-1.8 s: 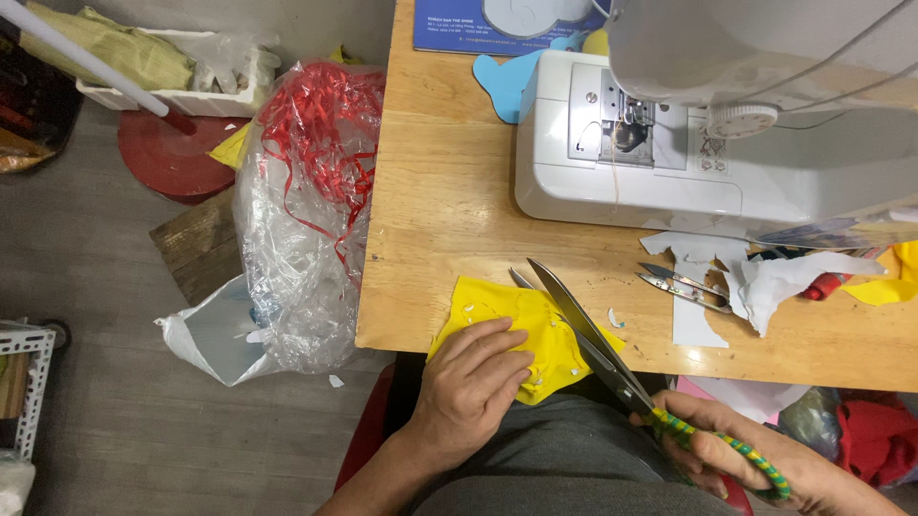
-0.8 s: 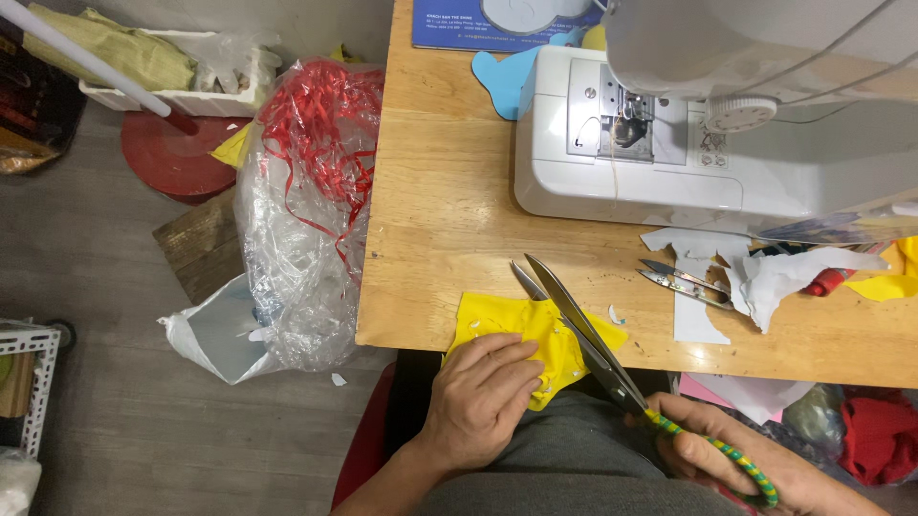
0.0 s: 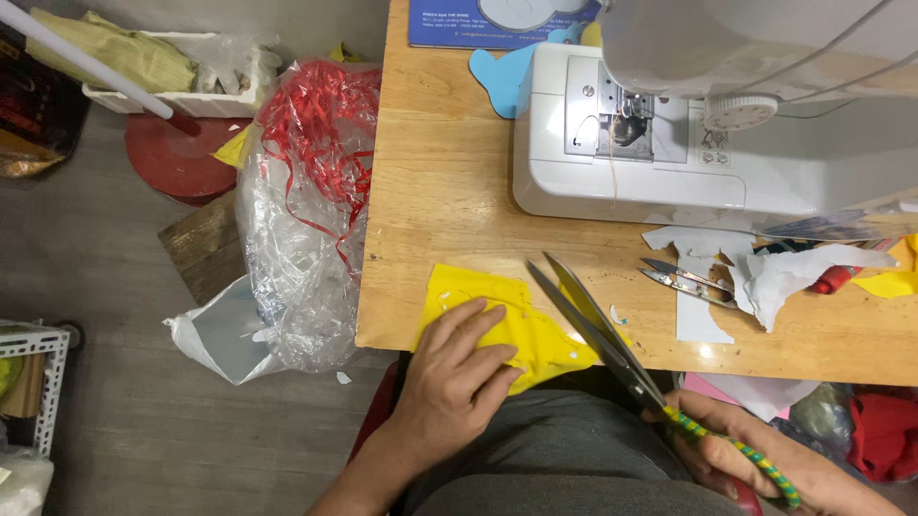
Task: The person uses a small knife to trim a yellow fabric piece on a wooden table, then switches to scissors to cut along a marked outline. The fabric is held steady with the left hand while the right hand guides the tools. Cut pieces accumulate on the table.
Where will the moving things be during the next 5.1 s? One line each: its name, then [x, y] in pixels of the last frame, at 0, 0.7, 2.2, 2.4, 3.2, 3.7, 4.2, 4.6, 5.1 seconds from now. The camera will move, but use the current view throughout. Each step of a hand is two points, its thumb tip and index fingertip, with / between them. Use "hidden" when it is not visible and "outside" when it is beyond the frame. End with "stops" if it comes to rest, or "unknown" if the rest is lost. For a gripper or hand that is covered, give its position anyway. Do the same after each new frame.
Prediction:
large scissors with green and yellow handles: [653, 394] [667, 390] [661, 386] [666, 388] [667, 377] [671, 377] [677, 368] [669, 361] [677, 349]
large yellow fabric piece: [493, 327] [431, 298] [451, 294] [450, 296] [450, 288] [447, 284] [450, 279] stops
left hand: [517, 367]/[510, 352] [466, 312]/[463, 281] [511, 339]/[493, 296] [506, 324]/[485, 307] [502, 345]/[482, 259] [493, 345]/[482, 256] [482, 347]/[486, 255] stops
right hand: [678, 451]/[645, 439] [730, 448]/[694, 393] [721, 437]/[673, 384] [723, 436]/[675, 384] [712, 422]/[656, 406] [710, 423]/[658, 400] [716, 414]/[672, 390] [710, 407]/[709, 402] [715, 391]/[695, 380]

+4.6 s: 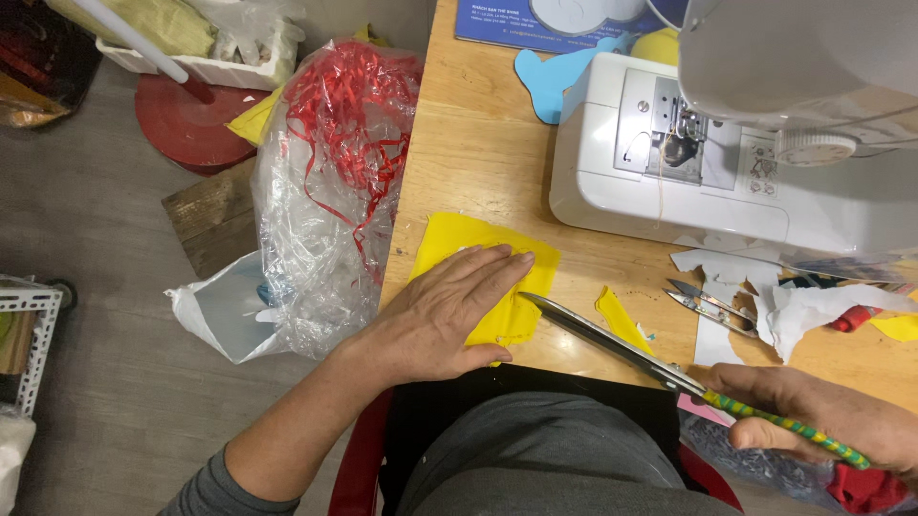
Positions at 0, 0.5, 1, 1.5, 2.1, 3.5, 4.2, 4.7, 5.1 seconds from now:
large scissors with green and yellow handles: [688, 384] [697, 373] [715, 357] [713, 358] [702, 384] [655, 417] [641, 421] [635, 421] [624, 411]
large yellow fabric piece: [482, 281] [482, 279] [488, 274] [488, 276] [484, 277] [481, 298] [488, 300] stops
left hand: [506, 357]/[525, 262] [503, 359]/[527, 264] [503, 356]/[534, 262] [505, 357]/[535, 265] [511, 354]/[527, 260] [523, 327]/[515, 333] [542, 329]/[532, 329] [546, 327]/[540, 326] [548, 329]/[540, 330]
right hand: [729, 436]/[724, 429] [735, 420]/[711, 405] [761, 404]/[730, 359] [751, 406]/[733, 377] [737, 436]/[697, 407] [687, 469]/[644, 430] [672, 474]/[647, 472] [667, 476]/[633, 472] [645, 465]/[618, 459]

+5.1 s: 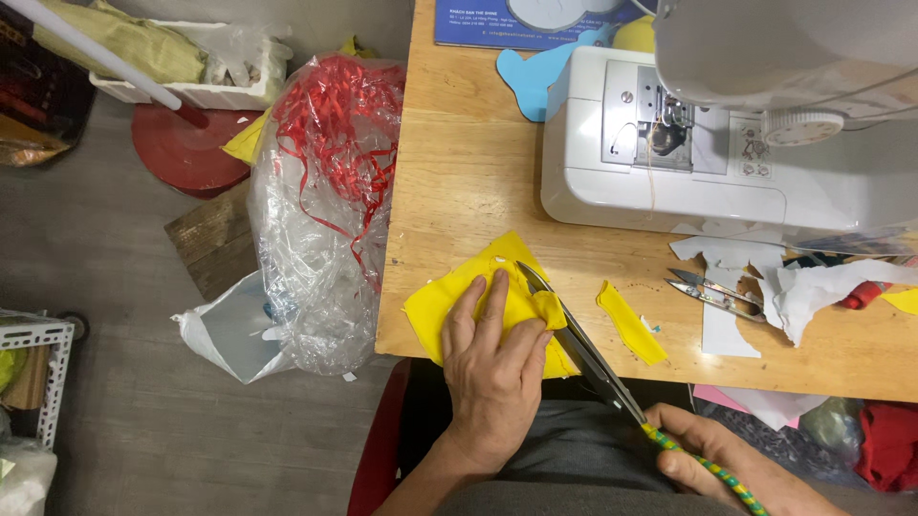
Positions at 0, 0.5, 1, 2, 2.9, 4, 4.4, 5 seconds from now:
large scissors with green and yellow handles: [633, 406] [632, 403] [638, 403] [651, 387] [664, 378] [708, 400] [719, 429] [681, 425]
large yellow fabric piece: [488, 310] [488, 308] [488, 309] [484, 308] [480, 314] [473, 300] [471, 301] [462, 301]
small notched yellow fabric scrap: hidden hidden hidden hidden [537, 271] [553, 259] [555, 261] [553, 277]
left hand: [547, 329]/[538, 330] [548, 329]/[541, 329] [543, 332]/[538, 332] [540, 339]/[535, 342] [538, 355]/[527, 358] [496, 362]/[482, 356] [520, 328]/[507, 323] [506, 324]/[493, 329]
right hand: [658, 459]/[630, 455] [652, 455]/[633, 456] [662, 453]/[636, 452] [677, 437]/[670, 439] [693, 427]/[666, 416] [746, 449]/[695, 437] [787, 490]/[745, 426] [753, 488]/[705, 414]

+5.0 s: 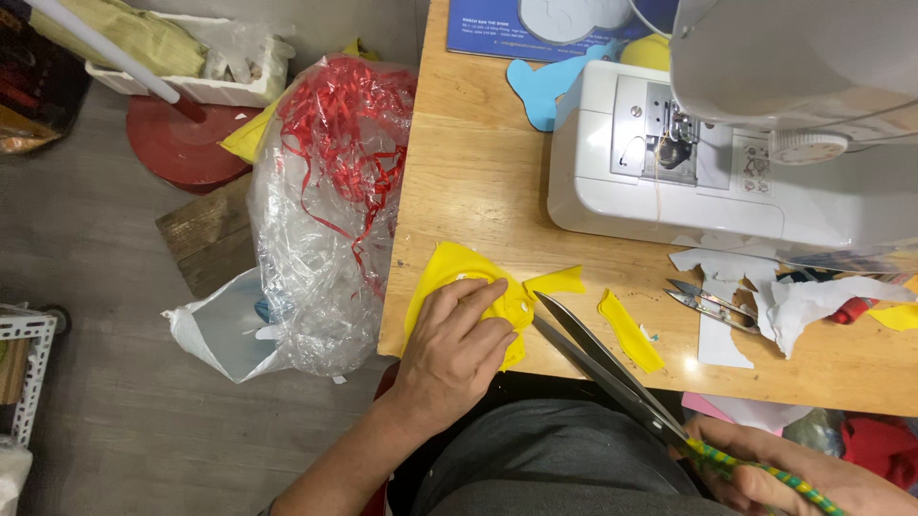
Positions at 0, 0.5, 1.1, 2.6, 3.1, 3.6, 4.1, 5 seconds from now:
large scissors with green and yellow handles: [676, 433] [661, 404] [657, 406] [675, 395] [687, 389] [688, 384] [688, 375] [689, 391]
left hand: [510, 329]/[497, 333] [509, 333]/[496, 337] [508, 331]/[496, 336] [500, 334]/[490, 339] [500, 335]/[489, 337] [496, 336]/[489, 339] [493, 337]/[488, 341] [501, 329]/[492, 334]
right hand: [746, 496]/[698, 423] [702, 449]/[659, 449] [692, 456]/[645, 419] [717, 439]/[680, 437] [732, 439]/[671, 397] [731, 429]/[685, 385] [734, 415]/[703, 409] [730, 438]/[684, 420]

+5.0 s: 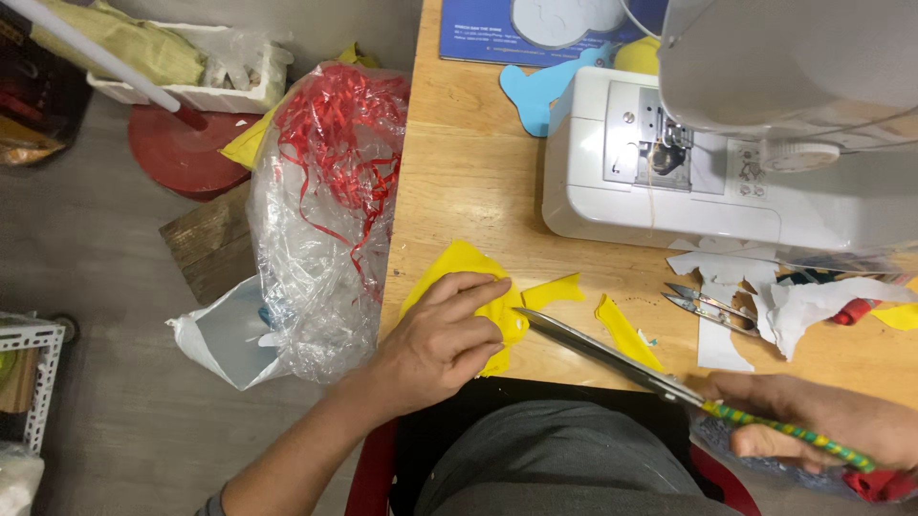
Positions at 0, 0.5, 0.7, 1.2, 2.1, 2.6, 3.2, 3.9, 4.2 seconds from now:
large scissors with green and yellow handles: [688, 396] [669, 410] [657, 413] [644, 416] [638, 410] [638, 413] [641, 410] [651, 414] [654, 419]
large yellow fabric piece: [465, 304] [470, 312] [469, 313] [471, 317] [470, 318] [469, 320] [468, 320] [477, 327] [467, 322]
left hand: [497, 338]/[488, 343] [503, 348]/[499, 353] [508, 350]/[502, 350] [515, 343]/[509, 345] [517, 345]/[512, 345] [515, 346]/[509, 349] [514, 353]/[506, 354] [462, 342]/[444, 315] [444, 317]/[418, 290]
right hand: [730, 444]/[685, 425] [709, 453]/[693, 457] [687, 457]/[663, 453] [675, 464]/[642, 450] [664, 467]/[651, 447] [663, 461]/[643, 451] [672, 465]/[645, 451] [674, 463]/[664, 457] [681, 469]/[664, 459]

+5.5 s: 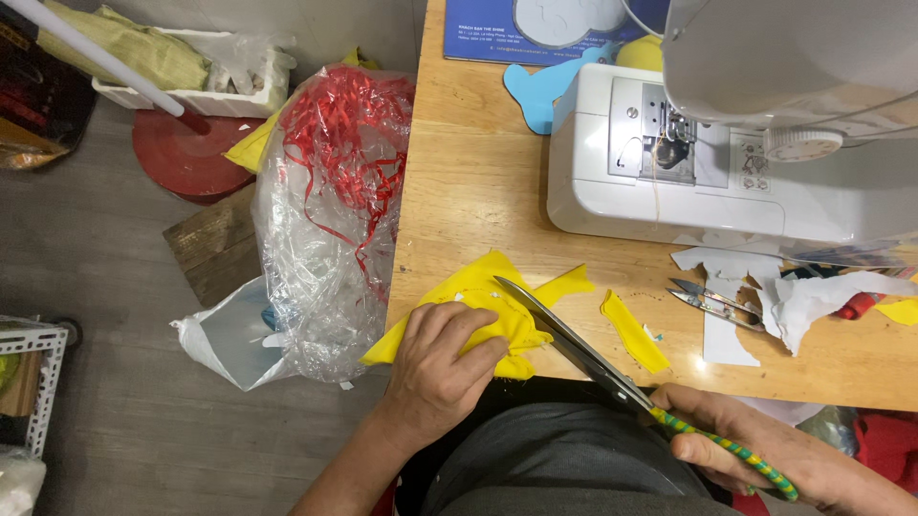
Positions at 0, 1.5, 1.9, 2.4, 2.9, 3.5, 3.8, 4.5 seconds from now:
large scissors with green and yellow handles: [641, 397] [646, 384] [641, 375] [656, 385] [670, 413] [660, 402] [666, 395] [653, 391]
large yellow fabric piece: [466, 320] [460, 324] [458, 328] [483, 328] [477, 326] stops
left hand: [490, 342]/[498, 346] [489, 356]/[491, 359] [494, 364]/[486, 366] [461, 358]/[451, 336] [533, 375]/[519, 347] [519, 364]/[515, 364] stops
right hand: [671, 445]/[643, 436] [682, 437]/[644, 401] [675, 423]/[663, 405] [691, 437]/[650, 396] [702, 459]/[653, 439] [696, 456]/[637, 422] [701, 446]/[661, 395] [687, 442]/[657, 384]

